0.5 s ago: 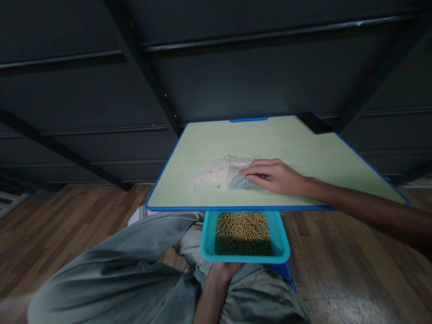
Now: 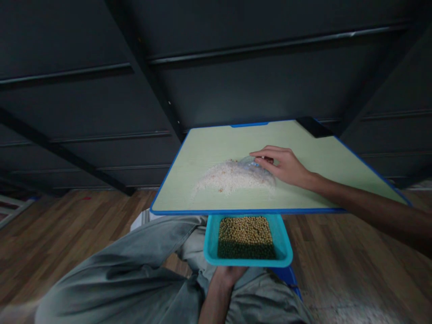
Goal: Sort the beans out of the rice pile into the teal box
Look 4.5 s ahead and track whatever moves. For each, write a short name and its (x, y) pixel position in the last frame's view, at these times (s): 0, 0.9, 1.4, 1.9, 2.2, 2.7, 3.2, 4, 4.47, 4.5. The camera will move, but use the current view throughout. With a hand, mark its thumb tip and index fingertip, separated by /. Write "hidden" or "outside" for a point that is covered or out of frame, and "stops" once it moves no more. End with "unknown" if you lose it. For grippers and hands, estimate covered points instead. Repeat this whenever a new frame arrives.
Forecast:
clear plastic protractor: (252, 164) (255, 161) (252, 164) (248, 171) (246, 176) (245, 181) (242, 188) (240, 195) (240, 200) (240, 200)
right hand: (259, 161)/(250, 156) (259, 156)/(252, 153) (256, 163)/(248, 158) (254, 169)/(245, 164) (253, 175)/(242, 168) (254, 180)/(241, 175) (252, 187)/(238, 183) (250, 194)/(235, 189) (252, 199)/(237, 194) (252, 199)/(237, 194)

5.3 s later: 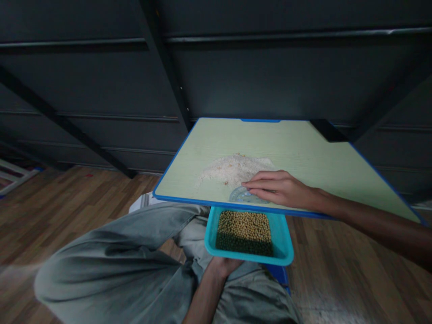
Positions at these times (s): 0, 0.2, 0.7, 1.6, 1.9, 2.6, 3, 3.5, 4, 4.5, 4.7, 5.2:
clear plastic protractor: (245, 194) (248, 181) (254, 165) (250, 174) (253, 167) (247, 179) (247, 179) (246, 191) (250, 177) (251, 174) (251, 178) (249, 185)
right hand: (257, 195)/(243, 188) (258, 182)/(245, 175) (263, 166)/(254, 159) (260, 174)/(249, 166) (262, 167)/(254, 160) (257, 180)/(246, 171) (257, 180)/(245, 171) (257, 192)/(245, 184) (259, 180)/(248, 173) (260, 175)/(249, 168) (260, 177)/(248, 171) (258, 185)/(246, 179)

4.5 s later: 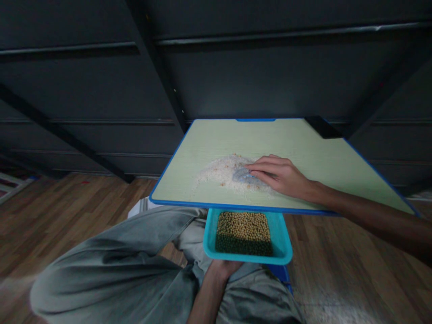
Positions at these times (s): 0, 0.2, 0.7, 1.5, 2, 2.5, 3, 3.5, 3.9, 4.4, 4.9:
clear plastic protractor: (247, 175) (247, 178) (245, 186) (244, 193) (246, 193) (248, 196) (247, 189) (250, 169) (251, 172) (248, 181) (247, 189)
right hand: (256, 175)/(245, 168) (256, 177)/(244, 171) (254, 185)/(242, 180) (254, 193)/(241, 188) (256, 192)/(244, 186) (258, 195)/(246, 188) (256, 188)/(245, 184) (260, 170)/(250, 165) (258, 171)/(250, 167) (257, 179)/(247, 176) (256, 188)/(246, 184)

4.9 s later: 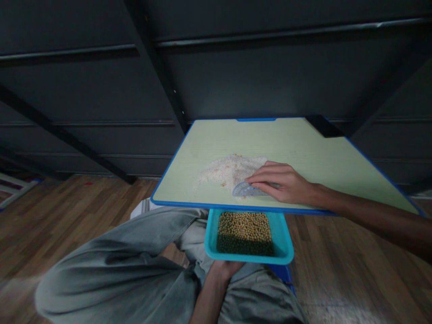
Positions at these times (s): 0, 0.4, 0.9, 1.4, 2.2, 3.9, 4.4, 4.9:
teal plastic box of beans: (248, 235) (248, 235) (247, 235) (247, 235) (247, 235) hidden (231, 227) (231, 227)
clear plastic protractor: (248, 189) (248, 193) (248, 195) (246, 192) (250, 173) (253, 148) (229, 153) (228, 157)
right hand: (257, 188)/(247, 185) (257, 191)/(246, 188) (258, 195)/(246, 191) (256, 192)/(244, 186) (259, 172)/(248, 167) (254, 143)/(252, 141) (229, 149)/(227, 147) (231, 153)/(228, 151)

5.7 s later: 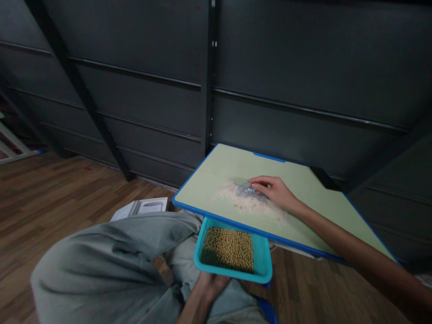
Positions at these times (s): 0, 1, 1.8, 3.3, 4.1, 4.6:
teal plastic box of beans: (233, 249) (232, 253) (231, 252) (207, 242) (203, 238) (208, 238)
clear plastic protractor: (249, 191) (238, 202) (235, 209) (206, 181) (189, 196) (221, 190)
left hand: (219, 245)/(225, 241) (218, 248)/(222, 238) (217, 247)/(222, 237) (196, 245)/(198, 232) (191, 247)/(190, 231) (197, 244)/(199, 239)
right hand: (254, 187)/(249, 183) (245, 200)/(238, 194) (243, 210)/(234, 204) (208, 177)/(201, 173) (191, 192)/(183, 189) (226, 186)/(221, 182)

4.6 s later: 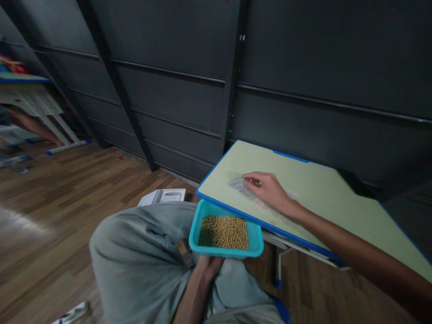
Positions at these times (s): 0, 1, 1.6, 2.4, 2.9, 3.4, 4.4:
teal plastic box of beans: (226, 230) (252, 252) (251, 253) (251, 253) (250, 253) stops
clear plastic protractor: (242, 185) (279, 204) (277, 207) (275, 212) (275, 212) (277, 202) (294, 184)
left hand: (215, 234)/(218, 230) (238, 246)/(245, 242) (239, 247)/(244, 243) (241, 246)/(245, 235) (239, 247)/(244, 237) (238, 246)/(244, 237) (235, 247)/(240, 235)
right hand: (247, 183)/(242, 178) (285, 204)/(278, 198) (285, 208)/(277, 202) (284, 213)/(275, 206) (283, 212)/(274, 206) (284, 203)/(275, 197) (300, 182)/(296, 176)

